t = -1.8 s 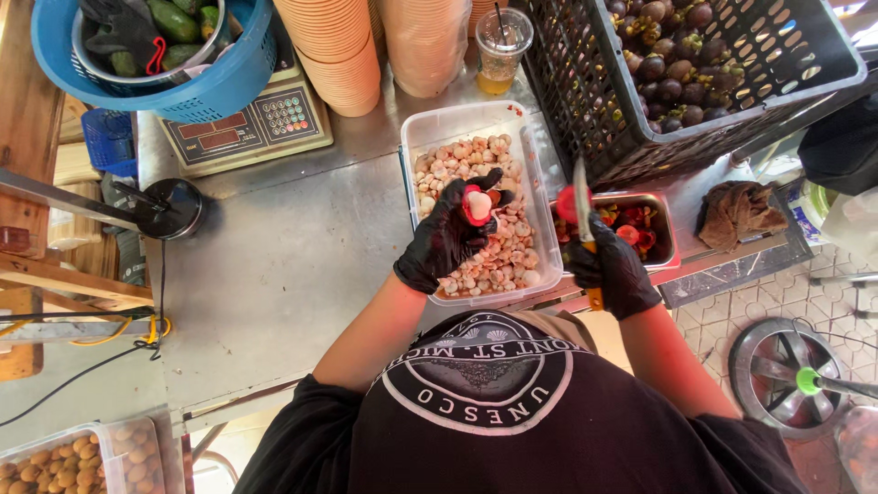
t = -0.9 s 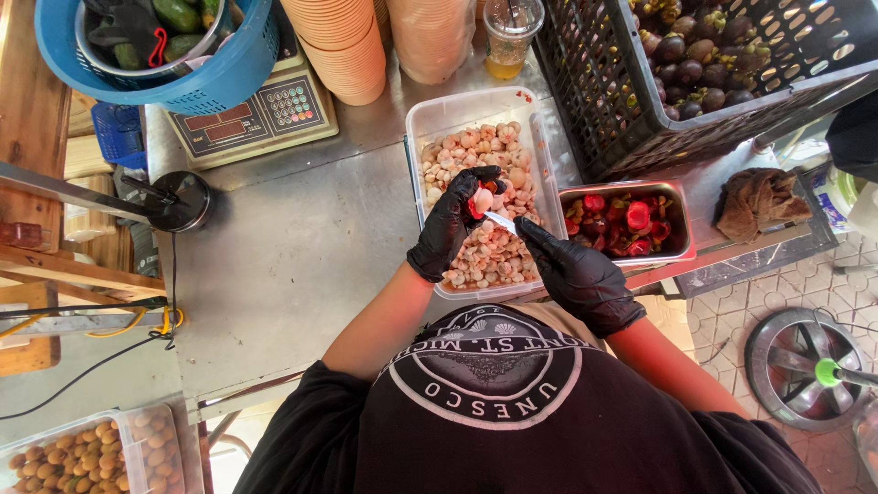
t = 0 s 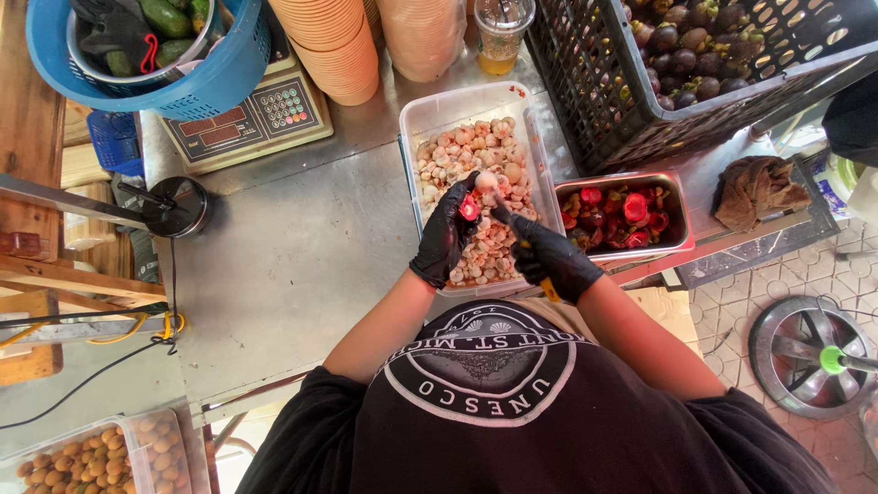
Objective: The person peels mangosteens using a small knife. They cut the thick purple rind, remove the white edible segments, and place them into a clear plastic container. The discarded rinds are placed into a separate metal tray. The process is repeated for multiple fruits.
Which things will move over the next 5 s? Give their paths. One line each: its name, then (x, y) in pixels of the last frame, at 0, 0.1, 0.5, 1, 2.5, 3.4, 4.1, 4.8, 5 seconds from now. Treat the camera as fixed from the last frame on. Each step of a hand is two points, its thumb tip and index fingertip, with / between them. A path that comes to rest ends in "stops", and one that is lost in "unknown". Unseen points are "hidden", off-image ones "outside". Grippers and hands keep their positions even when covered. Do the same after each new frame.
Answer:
small knife with yellow handle: (519, 236) (523, 237) (491, 223) (489, 224) (738, 198) (699, 169) (532, 212) (491, 175) (511, 180)
mangosteen: hidden hidden hidden hidden hidden (639, 75) (504, 168) (488, 164) (500, 169)
left hand: (458, 187)/(478, 174) (453, 190)/(471, 175) (450, 189)/(468, 172) (461, 196)/(477, 181) outside (589, 50)/(643, 55) (525, 181)/(508, 144) (509, 160)/(499, 134) (511, 167)/(511, 151)
right hand: (520, 220)/(499, 221) (521, 211)/(515, 236) (516, 254)/(501, 216) (505, 247)/(493, 215) (747, 226)/(731, 202) (709, 171)/(678, 143) (536, 206)/(517, 177) (501, 182)/(493, 161) (510, 192)/(509, 161)

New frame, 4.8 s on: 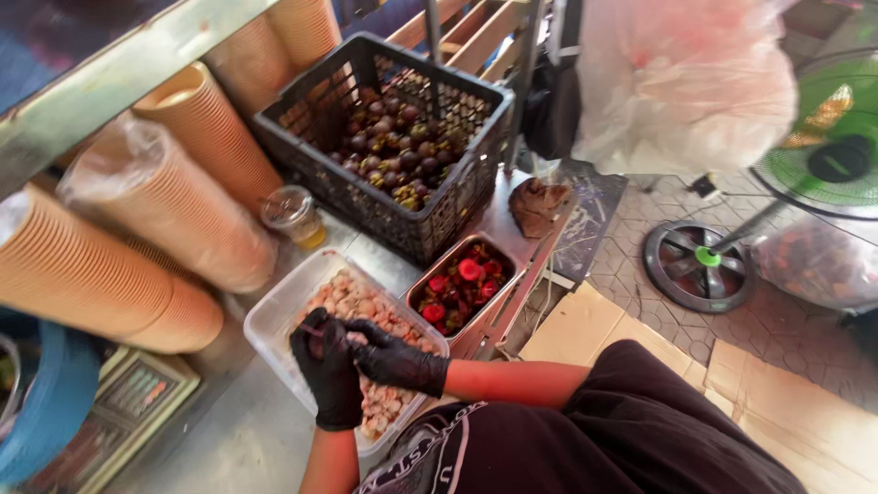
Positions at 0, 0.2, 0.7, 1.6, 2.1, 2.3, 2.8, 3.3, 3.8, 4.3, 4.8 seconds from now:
small knife with yellow handle: (340, 342) (359, 334) (363, 326) (447, 303) (373, 346) (372, 343) (392, 348) (427, 310) (491, 238) (501, 194) (514, 219)
mangosteen: (322, 343) (337, 338) (340, 326) (352, 330) (344, 338) (345, 341) (348, 338) (390, 334) hidden hidden hidden
left hand: (336, 329)/(318, 314) (343, 333)/(338, 318) (342, 326)/(351, 317) (330, 314)/(363, 301) (325, 327)/(348, 310) (327, 330)/(344, 311) (322, 336)/(336, 318) (379, 321)/(385, 313) (400, 186)/(390, 202) (380, 92)/(366, 78) (413, 183)/(411, 173)
right hand: (350, 342)/(338, 328) (364, 344)/(348, 320) (374, 322)/(356, 320) (447, 313)/(430, 282) (416, 356)/(379, 338) (414, 353)/(376, 334) (396, 339)/(394, 350) (427, 296)/(416, 308) (497, 244)/(477, 227) (502, 215)/(504, 188) (521, 222)/(497, 210)

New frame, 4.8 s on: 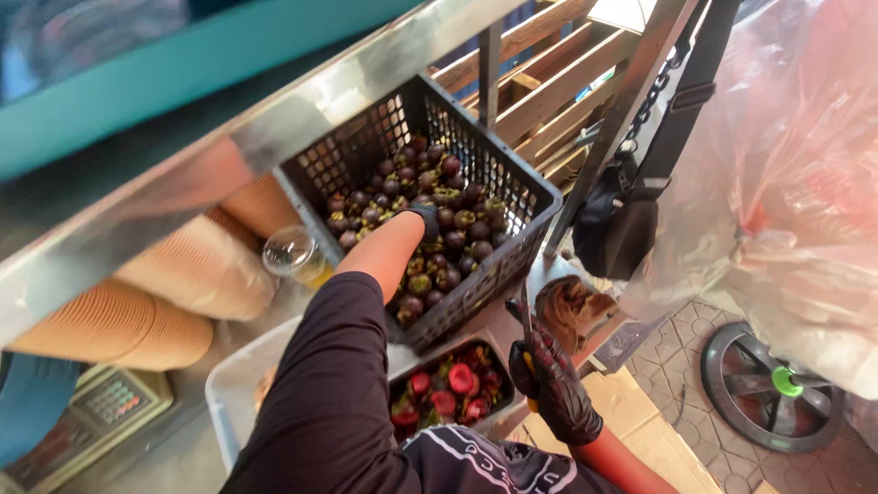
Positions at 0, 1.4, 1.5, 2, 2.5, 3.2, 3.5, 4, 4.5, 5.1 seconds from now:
small knife with yellow handle: (525, 329) (362, 443) (316, 484) (384, 417) (414, 413) (558, 488) (466, 431) (323, 485) (370, 429) (342, 406)
mangosteen: hidden (293, 436) (274, 453) outside outside (463, 410) (359, 464) (324, 469) (345, 414) (330, 413)
clear plastic container of white fruit segments: (261, 391) (261, 391) (261, 391) (313, 425) (325, 407) stops
left hand: (441, 230)/(442, 217) (257, 469)/(288, 394) (246, 484)/(275, 408) outside outside/(304, 479) (442, 397)/(468, 390) (330, 461)/(363, 429) (298, 480)/(315, 448) (299, 418)/(342, 391) (344, 415)/(328, 391)
right hand: (530, 340)/(510, 310) (363, 467)/(360, 408) outside/(307, 435) (379, 456)/(376, 404) (408, 448)/(408, 400) (535, 481)/(561, 442) (453, 445)/(464, 391) outside/(312, 462) (378, 437)/(356, 402) (357, 419)/(334, 392)

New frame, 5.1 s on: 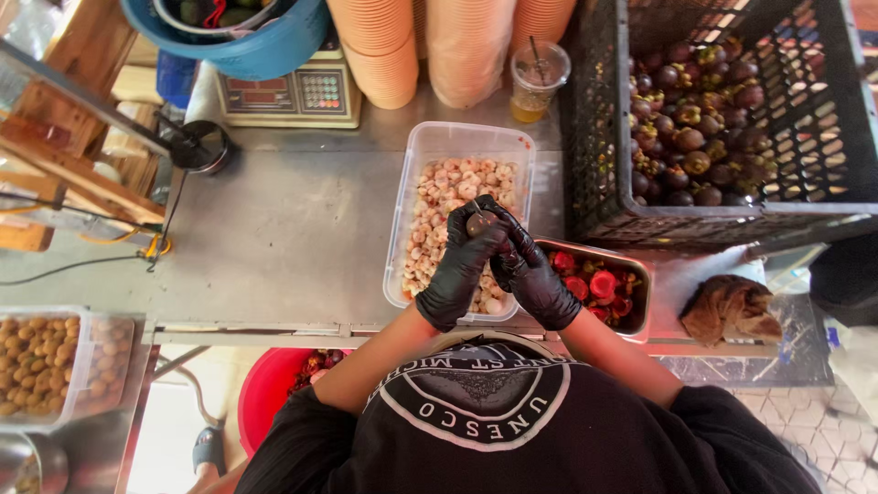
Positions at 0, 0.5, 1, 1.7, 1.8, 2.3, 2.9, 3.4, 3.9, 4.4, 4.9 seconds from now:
small knife with yellow handle: (491, 228) (491, 222) (555, 278) (500, 258) (493, 253) (481, 256) (457, 246) (519, 279) (644, 295) (680, 309) (689, 303)
mangosteen: (480, 225) (490, 235) (533, 264) (476, 228) (472, 226) (473, 234) (435, 226) (461, 233) hidden hidden hidden
left hand: (494, 235)/(487, 208) (509, 237)/(510, 233) (534, 253)/(546, 246) (475, 200)/(499, 206) (469, 199)/(493, 204) (468, 211)/(489, 214) (428, 211)/(440, 190) (457, 208)/(476, 196) (621, 205)/(620, 202) (626, 191)/(634, 175) (679, 191)/(693, 161)
right hand: (500, 246)/(488, 212) (502, 254)/(502, 221) (558, 280)/(555, 257) (522, 299)/(515, 261) (518, 296)/(507, 256) (493, 283)/(484, 249) (472, 262)/(462, 262) (527, 249)/(517, 270) (655, 294)/(637, 277) (692, 308)/(682, 281) (699, 310)/(687, 276)

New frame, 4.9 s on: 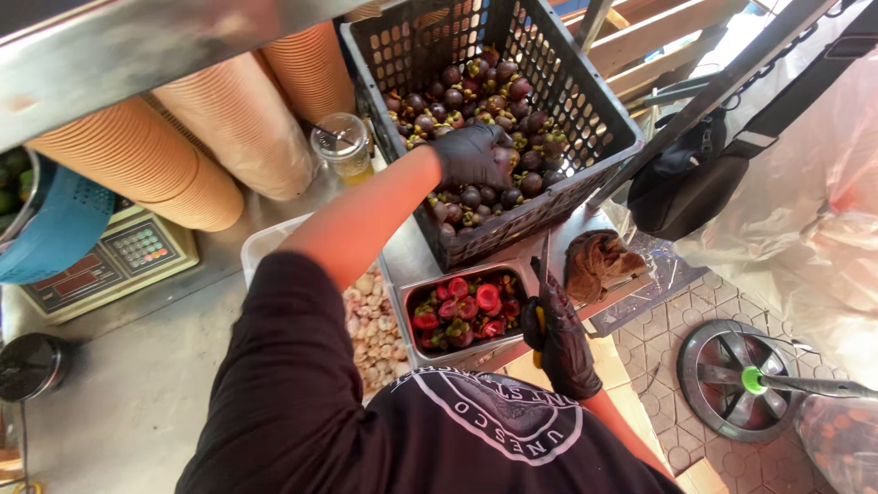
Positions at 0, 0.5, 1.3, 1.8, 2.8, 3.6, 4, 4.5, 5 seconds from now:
small knife with yellow handle: (542, 288) (390, 307) (334, 295) (330, 295) (376, 329) (365, 300) (355, 293) (374, 313) (437, 285)
mangosteen: (502, 159) (344, 277) (303, 316) (302, 322) (355, 321) (344, 313) (354, 315) (363, 311) (420, 303)
left hand: (502, 189)/(503, 158) (319, 281)/(342, 244) (333, 319)/(301, 288) (318, 326)/(312, 295) (346, 320)/(372, 302) (337, 313)/(355, 288) (347, 321)/(364, 295) (355, 322)/(354, 312) (409, 299)/(425, 295)
right hand: (548, 292)/(533, 264) (392, 320)/(383, 283) (356, 331)/(350, 300) (354, 324)/(347, 292) (387, 348)/(366, 311) (370, 307)/(362, 299) (364, 300)/(368, 319) (369, 309)/(365, 304) (450, 280)/(450, 315)

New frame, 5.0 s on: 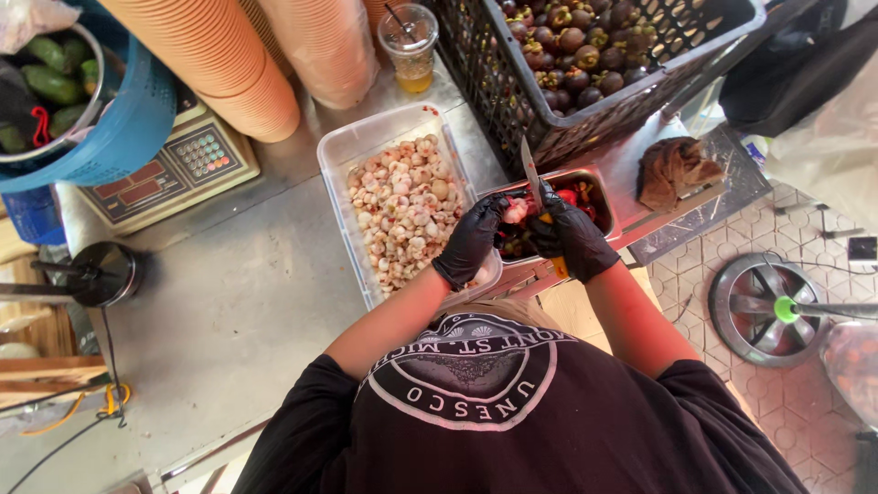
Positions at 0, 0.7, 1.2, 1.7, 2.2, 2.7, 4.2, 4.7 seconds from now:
small knife with yellow handle: (535, 189) (494, 208) (461, 220) (449, 215) (444, 217) (429, 229) (714, 190) (706, 194)
mangosteen: (513, 209) (461, 197) (437, 202) (426, 213) (391, 218) (379, 206) hidden hidden
left hand: (503, 204)/(517, 202) (455, 187)/(463, 177) (424, 191)/(444, 177) (417, 218)/(425, 197) (387, 220)/(388, 201) (374, 208)/(372, 187) (540, 119)/(563, 87) (574, 145)/(564, 115)
right hand: (549, 185)/(547, 221) (518, 235)/(511, 206) (486, 239)/(471, 217) (464, 230)/(447, 221) (441, 210)/(433, 219) (441, 236)/(426, 230) (720, 195)/(708, 174) (714, 201)/(704, 177)

